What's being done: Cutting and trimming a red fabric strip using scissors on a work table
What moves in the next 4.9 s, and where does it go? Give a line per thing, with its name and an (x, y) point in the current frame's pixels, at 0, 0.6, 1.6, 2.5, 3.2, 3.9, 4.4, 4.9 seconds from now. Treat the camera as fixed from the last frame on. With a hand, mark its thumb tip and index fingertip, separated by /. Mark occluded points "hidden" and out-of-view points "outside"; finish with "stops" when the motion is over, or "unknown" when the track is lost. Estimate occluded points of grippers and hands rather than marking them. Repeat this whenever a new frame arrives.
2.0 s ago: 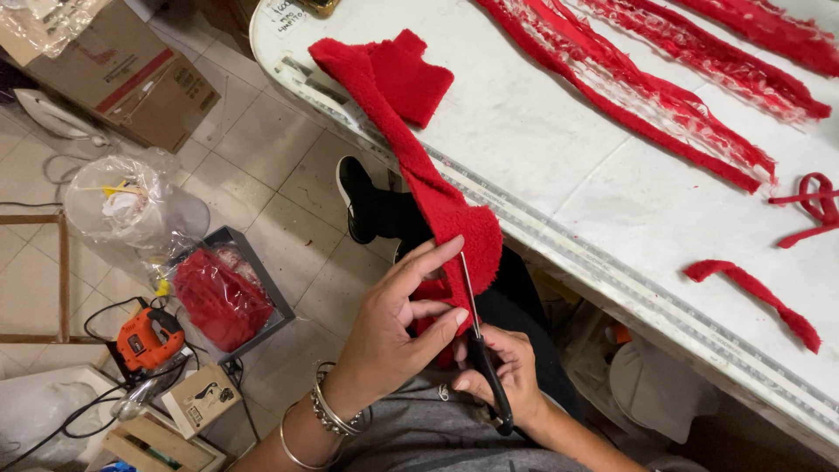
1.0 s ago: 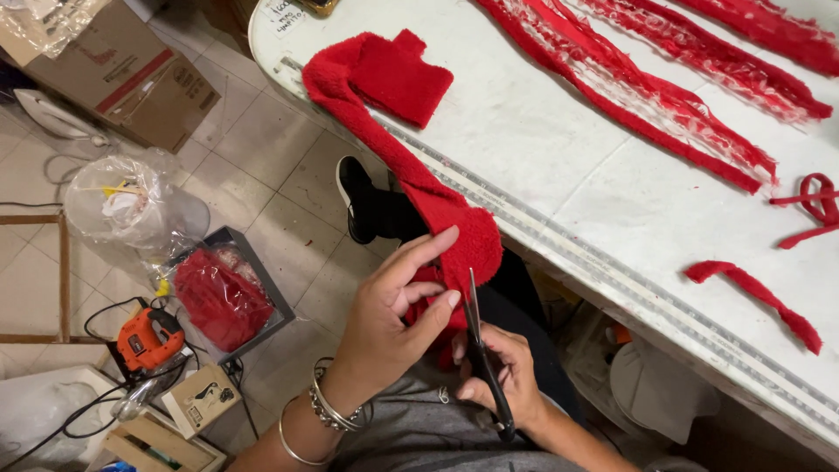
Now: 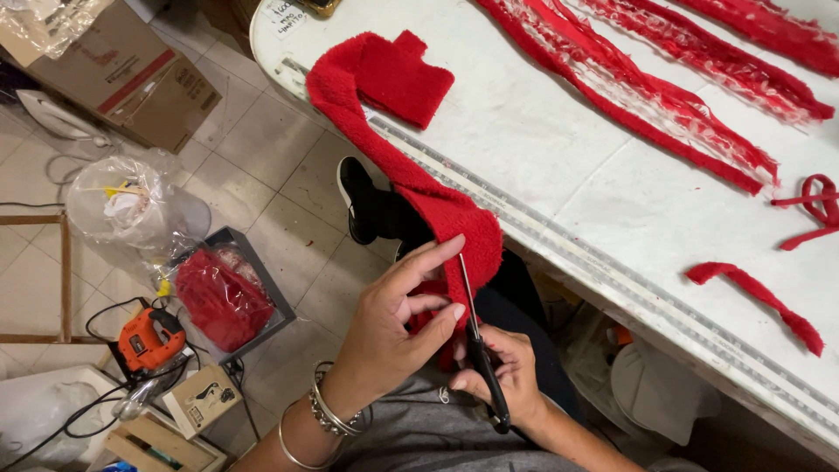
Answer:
left hand: (461, 308)/(462, 241) (454, 294)/(455, 232) (460, 311)/(465, 246) (459, 311)/(464, 244) (456, 304)/(460, 239) (461, 313)/(463, 242) (461, 314)/(465, 245) (452, 292)/(450, 229)

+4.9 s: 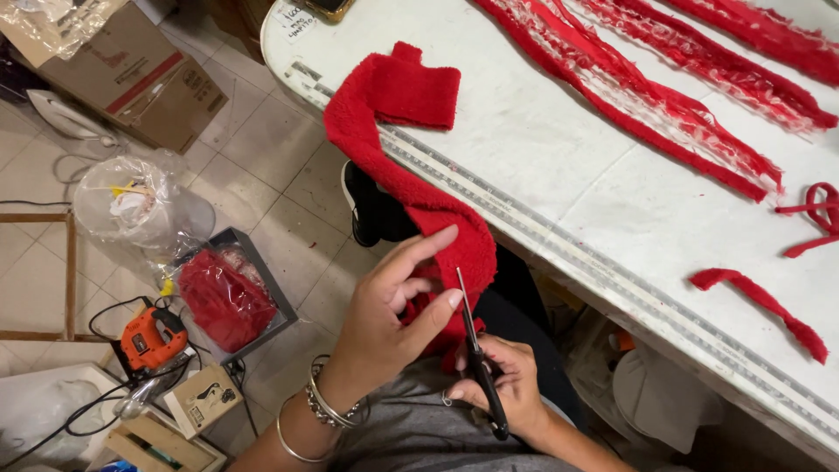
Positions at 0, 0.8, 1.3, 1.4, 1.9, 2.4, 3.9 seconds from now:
wide red fleece strip: (439, 212) (444, 218) (443, 218) (444, 218) (445, 220) (447, 220) (484, 223)
black-handled scissors: (476, 355) (480, 358) (480, 357) (480, 358) (481, 356) (480, 355) (502, 371)
left hand: (458, 293)/(456, 230) (463, 314)/(472, 249) (462, 319)/(471, 245) (463, 320)/(472, 246) (466, 322)/(473, 248) (466, 323)/(475, 246) (402, 35)/(430, 38)
right hand: (448, 391)/(459, 369) (460, 394)/(460, 363) (466, 402)/(458, 364) (464, 402)/(457, 365) (461, 395)/(461, 371) (454, 389)/(462, 373) (471, 408)/(479, 383)

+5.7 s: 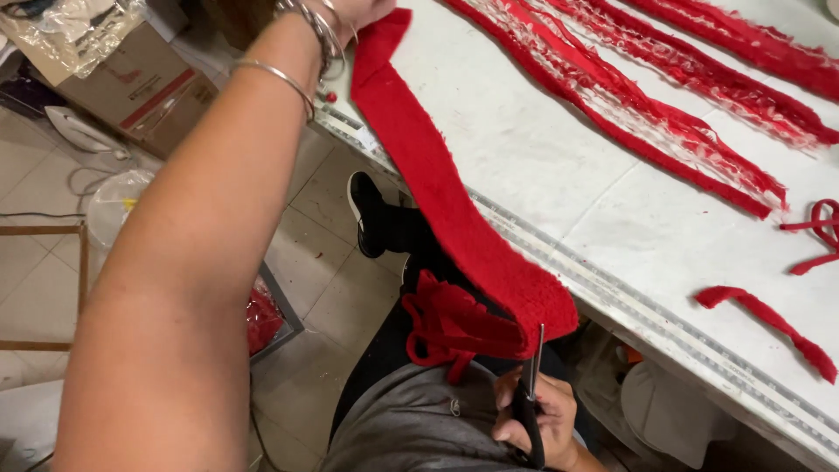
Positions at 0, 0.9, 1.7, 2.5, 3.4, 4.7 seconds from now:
wide red fleece strip: hidden (447, 236) (446, 238) (452, 235) (456, 229) (460, 246)
black-handled scissors: (530, 396) (517, 405) (522, 407) (522, 407) (502, 384) (494, 388)
right hand: (496, 432)/(503, 404) (485, 437)/(495, 410) (489, 442)/(499, 411) (490, 438)/(499, 410) (471, 413)/(492, 391) (481, 433)/(471, 390)

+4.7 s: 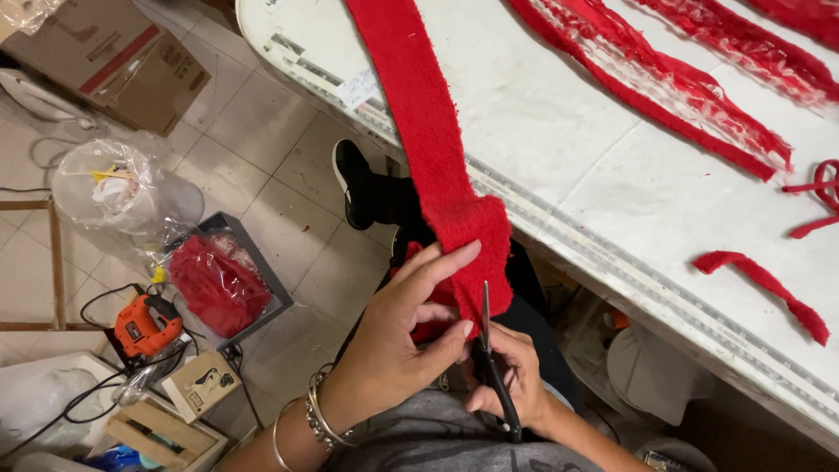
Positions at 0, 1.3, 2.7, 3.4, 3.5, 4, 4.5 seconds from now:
wide red fleece strip: (451, 210) (449, 203) (474, 188) (541, 182) (551, 181) (656, 139) (640, 160)
black-handled scissors: (486, 358) (485, 354) (500, 348) (540, 343) (545, 342) (614, 318) (577, 342)
left hand: (465, 325)/(479, 248) (467, 330)/(479, 248) (490, 312)/(504, 242) (559, 295)/(595, 222) (574, 293)/(604, 216) (670, 254)/(739, 183) (635, 262)/(667, 216)
right hand: (474, 404)/(463, 360) (456, 392)/(467, 368) (477, 386)/(478, 359) (507, 370)/(514, 355) (511, 367)/(516, 352) (574, 325)/(573, 324) (544, 350)/(547, 348)

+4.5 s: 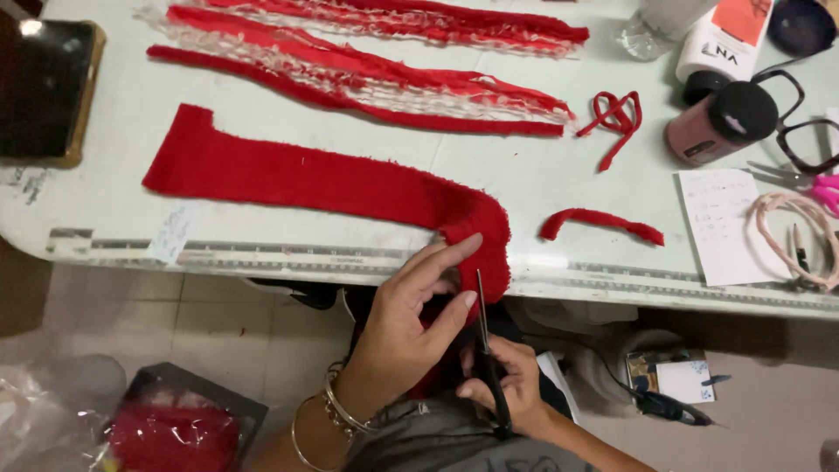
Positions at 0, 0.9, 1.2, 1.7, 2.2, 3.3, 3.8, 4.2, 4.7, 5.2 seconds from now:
wide red fleece strip: (433, 203) (402, 266) (408, 264) (414, 258) (408, 254) (401, 254) (399, 253) (391, 264) (380, 273) (377, 274)
black-handled scissors: (486, 354) (472, 414) (470, 408) (469, 396) (471, 398) (467, 389) (462, 386) (467, 399) (464, 393) (461, 387)
left hand: (472, 292)/(479, 238) (442, 402)/(444, 332) (443, 401)/(443, 331) (443, 388)/(443, 319) (435, 366)/(431, 306) (442, 380)/(438, 313) (443, 378)/(433, 311) (432, 367)/(425, 308) (436, 378)/(425, 314) (437, 379)/(423, 313)
right hand: (459, 383)/(469, 370) (465, 468)/(454, 422) (459, 462)/(457, 424) (454, 444)/(458, 415) (454, 447)/(459, 415) (453, 438)/(453, 406) (444, 433)/(451, 406) (463, 454)/(450, 411) (457, 449)/(447, 405) (447, 437)/(448, 406)

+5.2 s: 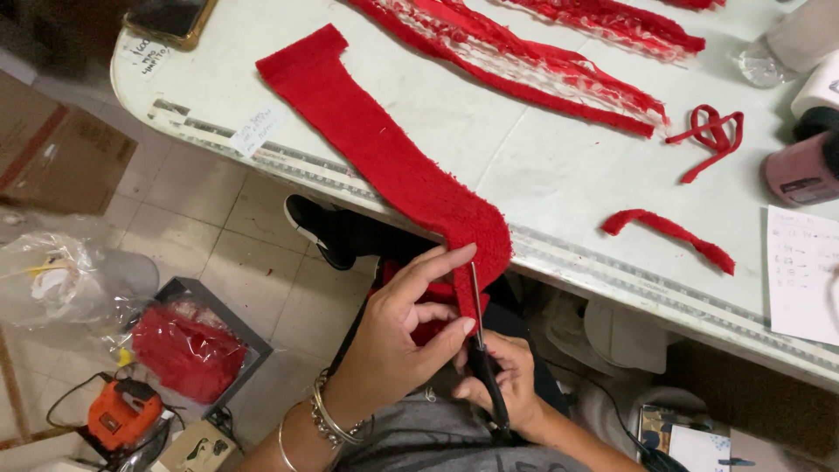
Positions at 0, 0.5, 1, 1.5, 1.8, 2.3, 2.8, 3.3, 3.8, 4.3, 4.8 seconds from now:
wide red fleece strip: (439, 202) (434, 205) (432, 211) (431, 210) (428, 211) (428, 210) (420, 212) (425, 213) stops
black-handled scissors: (481, 351) (475, 355) (480, 358) (477, 353) (475, 352) (474, 349) (469, 354) (469, 352) (468, 349) (464, 347) (465, 355)
left hand: (468, 322)/(474, 251) (465, 311)/(464, 245) (462, 318)/(463, 248) (461, 320)/(462, 251) (459, 320)/(461, 250) (462, 321)/(462, 249) (445, 301)/(445, 240) (448, 314)/(445, 238) (446, 318)/(446, 243) (445, 318)/(446, 245) (438, 307)/(435, 238)
right hand: (457, 391)/(462, 369) (446, 390)/(458, 366) (467, 403)/(456, 362) (462, 400)/(456, 367) (453, 394)/(456, 366) (448, 388)/(457, 367) (443, 392)/(454, 370) (455, 398)/(448, 365) (447, 394)/(452, 370) (440, 388)/(450, 368) (451, 398)/(447, 364)

